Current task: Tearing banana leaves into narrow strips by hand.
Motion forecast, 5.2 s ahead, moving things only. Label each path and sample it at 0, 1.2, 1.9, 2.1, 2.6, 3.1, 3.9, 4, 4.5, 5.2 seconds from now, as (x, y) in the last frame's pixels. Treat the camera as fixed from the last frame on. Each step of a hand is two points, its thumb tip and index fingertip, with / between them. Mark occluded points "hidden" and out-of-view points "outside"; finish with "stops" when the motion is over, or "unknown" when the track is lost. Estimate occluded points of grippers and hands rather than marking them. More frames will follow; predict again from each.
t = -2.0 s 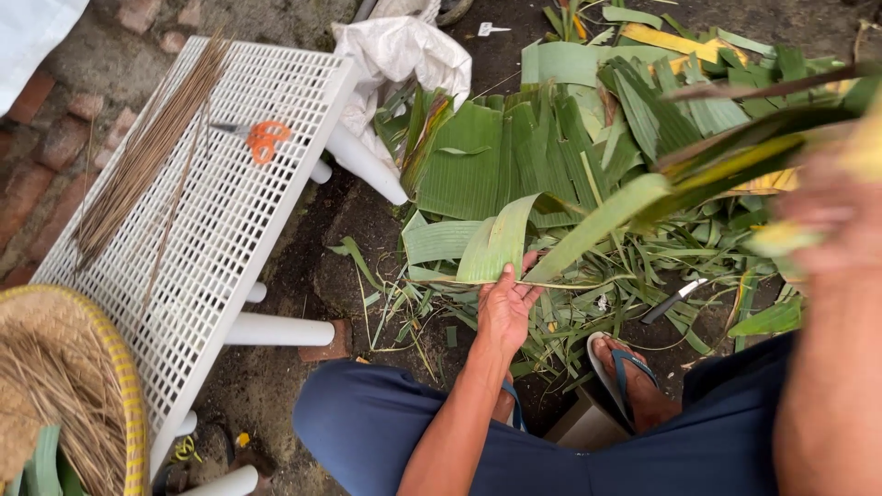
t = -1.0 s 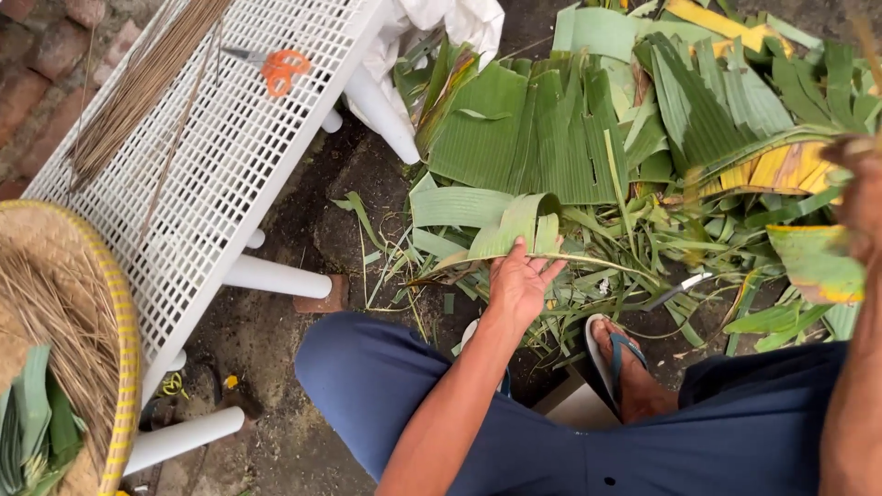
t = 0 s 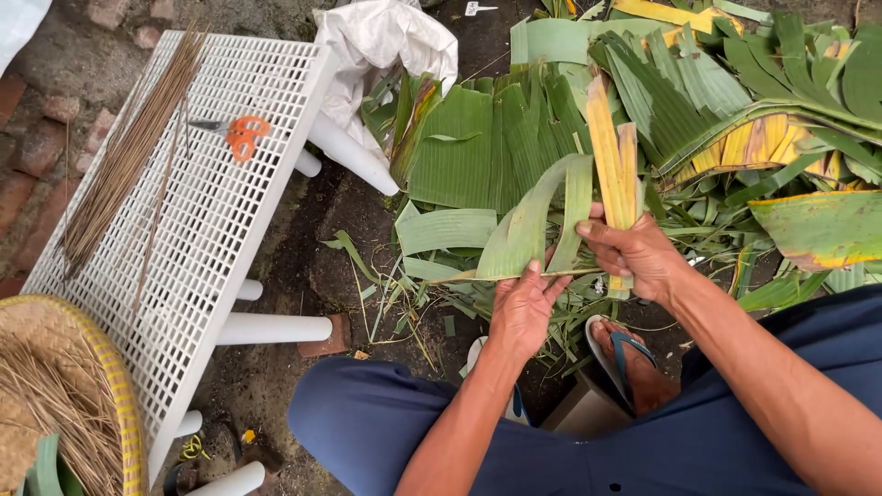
bunch of yellow and green leaf strips: (613, 172) (605, 175) (611, 174) (608, 178) (612, 176) (619, 171) (585, 192) stops
right hand: (580, 233)/(583, 220) (578, 234)/(580, 222) (581, 232)/(582, 219) (579, 235)/(579, 222) (580, 219)/(575, 219) (589, 210)/(583, 219) (563, 256)/(570, 243) (563, 255)/(570, 242) (565, 257)/(570, 240) (570, 253)/(571, 235)

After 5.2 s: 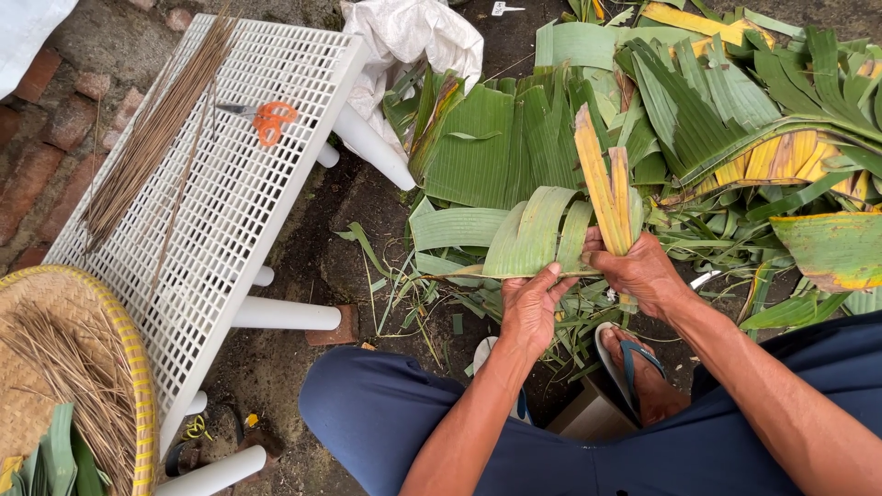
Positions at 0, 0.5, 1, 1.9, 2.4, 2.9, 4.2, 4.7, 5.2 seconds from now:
bunch of yellow and green leaf strips: (608, 193) (682, 154) (682, 156) (663, 166) (602, 200) (593, 206) (629, 210) (600, 215) (602, 217)
right hand: (585, 260)/(587, 242) (642, 216)/(647, 205) (642, 207)/(635, 197) (623, 222)/(618, 207) (583, 262)/(583, 248) (576, 270)/(578, 254) (593, 233)/(594, 243) (567, 271)/(579, 263) (572, 269)/(586, 266)

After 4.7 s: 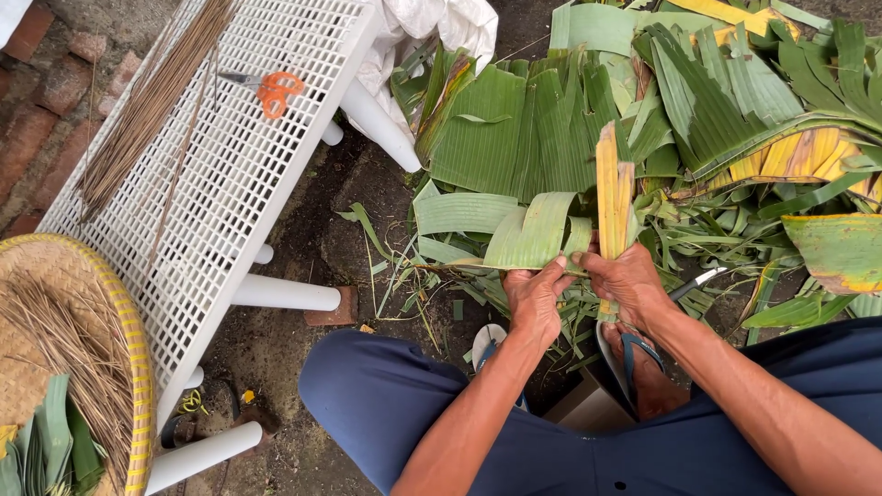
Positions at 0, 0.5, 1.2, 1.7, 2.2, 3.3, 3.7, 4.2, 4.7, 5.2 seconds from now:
pale green banana leaf section with thin rib: (531, 236) (532, 235) (538, 231) (541, 242) (521, 247) (546, 264) (537, 268) (577, 252) (589, 257) (607, 254)
bunch of yellow and green leaf strips: (615, 207) (616, 210) (613, 211) (669, 187) hidden (682, 221) (744, 225) (675, 212) (649, 257) (677, 228)
left hand: (565, 263)/(550, 251) (568, 265)/(553, 252) (576, 259)/(558, 241) (567, 272)/(554, 257) (550, 275)/(535, 263) (571, 276)/(570, 270) (568, 285)/(571, 280) (610, 273)/(589, 265) (612, 283)/(592, 275) (608, 272)/(602, 277)
right hand: (577, 263)/(590, 255) (581, 261)/(596, 258) (578, 261)/(592, 258) (616, 229)/(631, 227) unknown

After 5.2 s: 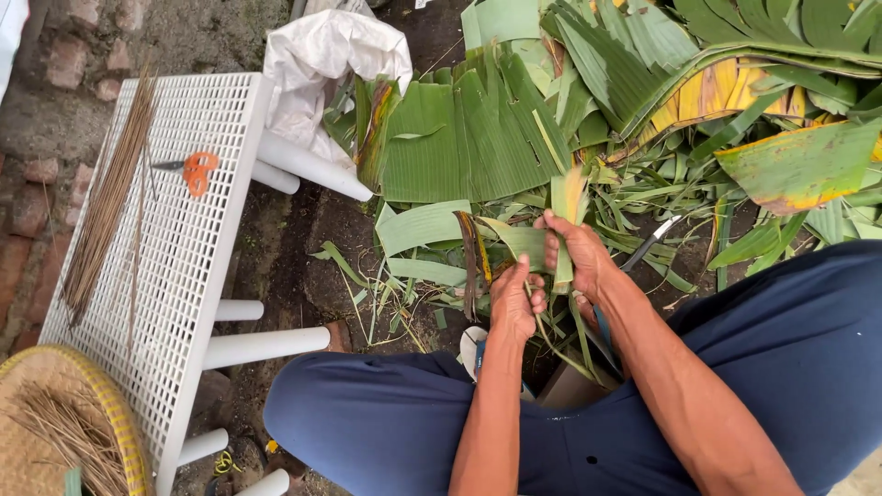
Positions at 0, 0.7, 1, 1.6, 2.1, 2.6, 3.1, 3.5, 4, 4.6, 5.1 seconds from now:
pale green banana leaf section with thin rib: (521, 242) (483, 222) (484, 233) (468, 215) (441, 232) (477, 215) (498, 226) (507, 227) (517, 244) (519, 252) (515, 259)
bunch of yellow and green leaf strips: (569, 204) (536, 205) (532, 192) (618, 190) (526, 228) (570, 181) (563, 177) (583, 170) (588, 177) (588, 182) (565, 210)
left hand: (529, 259)/(529, 263) (497, 254)/(495, 240) (470, 255)/(475, 244) (469, 262)/(467, 260) (439, 265)/(435, 251) (470, 272)/(466, 258) (487, 270)/(483, 249) (494, 272)/(487, 249) (518, 265)/(504, 252) (516, 265)/(506, 262) (516, 266)/(503, 262)
right hand: (546, 213)/(540, 227) (507, 241)/(521, 256) (514, 249)/(527, 246) (601, 185)/(588, 194) (483, 253)/(469, 272) (530, 200)/(533, 210) (523, 226)/(541, 223) (538, 226)/(553, 222) (540, 228)/(557, 216) (552, 238)/(565, 235) (553, 260)/(551, 245)

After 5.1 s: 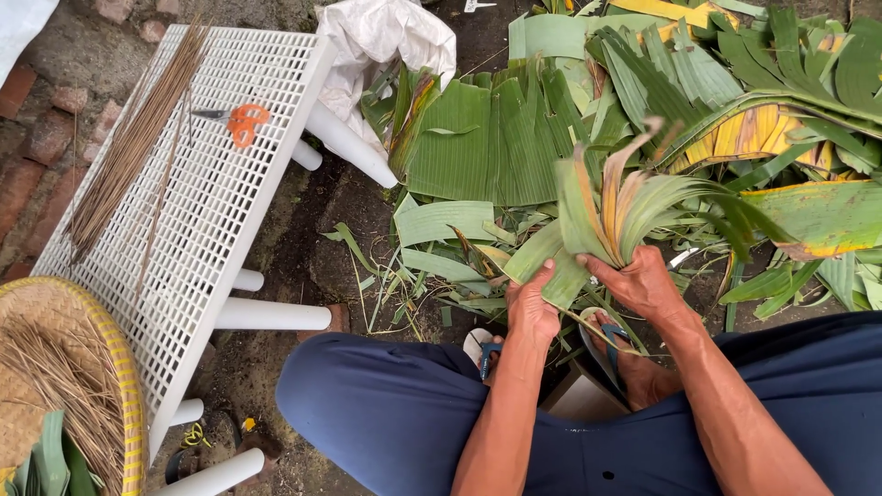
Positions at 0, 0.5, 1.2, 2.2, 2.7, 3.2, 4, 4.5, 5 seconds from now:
pale green banana leaf section with thin rib: (551, 260) (537, 238) (537, 232) (538, 230) (550, 237) (500, 243) (523, 241) (529, 246) (524, 257)
bunch of yellow and green leaf strips: (613, 218) (654, 209) (632, 202) (623, 206) (680, 185) (762, 204) (639, 218) (685, 210) (821, 261)
left hand: (551, 268)/(535, 264) (546, 258)/(538, 242) (570, 265)/(546, 238) (567, 267)/(542, 238) (565, 278)/(548, 246) (523, 264)/(501, 252) (529, 256)/(529, 248) (527, 263)/(527, 257) (520, 272)/(518, 278)
right hand: (594, 265)/(594, 250) (612, 223)/(622, 229) (587, 248)/(601, 247) (581, 250)/(594, 249) (639, 203)/(654, 205) (695, 193)/(713, 195) (594, 229)/(605, 236) (640, 214)/(644, 219) (851, 223)/(864, 212)

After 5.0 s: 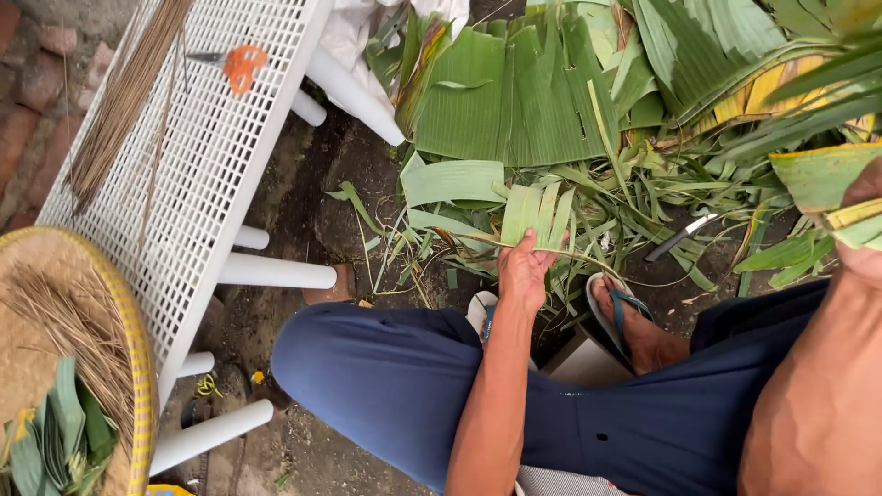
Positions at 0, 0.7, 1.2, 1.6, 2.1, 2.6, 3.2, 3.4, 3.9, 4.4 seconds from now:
pale green banana leaf section with thin rib: (535, 218) (548, 212) (499, 207) (534, 211) (557, 202) (528, 207) (527, 212) (511, 223) (538, 196) (551, 196)
bunch of yellow and green leaf strips: (857, 220) (620, 195) (734, 177) (675, 174) (625, 177) (660, 179) (696, 180) (645, 188) (628, 186) (608, 184)
left hand: (531, 233)/(528, 240) (542, 230)/(538, 232) (509, 222)/(514, 208) (538, 226)/(548, 216) (554, 232)/(553, 225) (534, 219)/(554, 205) (527, 231)/(548, 220) (513, 234)/(533, 221) (544, 222)/(556, 213) (540, 220)/(549, 214)
right hand: outside (589, 206)/(588, 215) (700, 159)/(706, 167) (635, 183)/(639, 179) (581, 206)/(593, 211) (602, 184)/(616, 189) (644, 179)/(657, 183) (600, 189)/(609, 189) (579, 205)/(585, 219) (558, 223)/(568, 220)

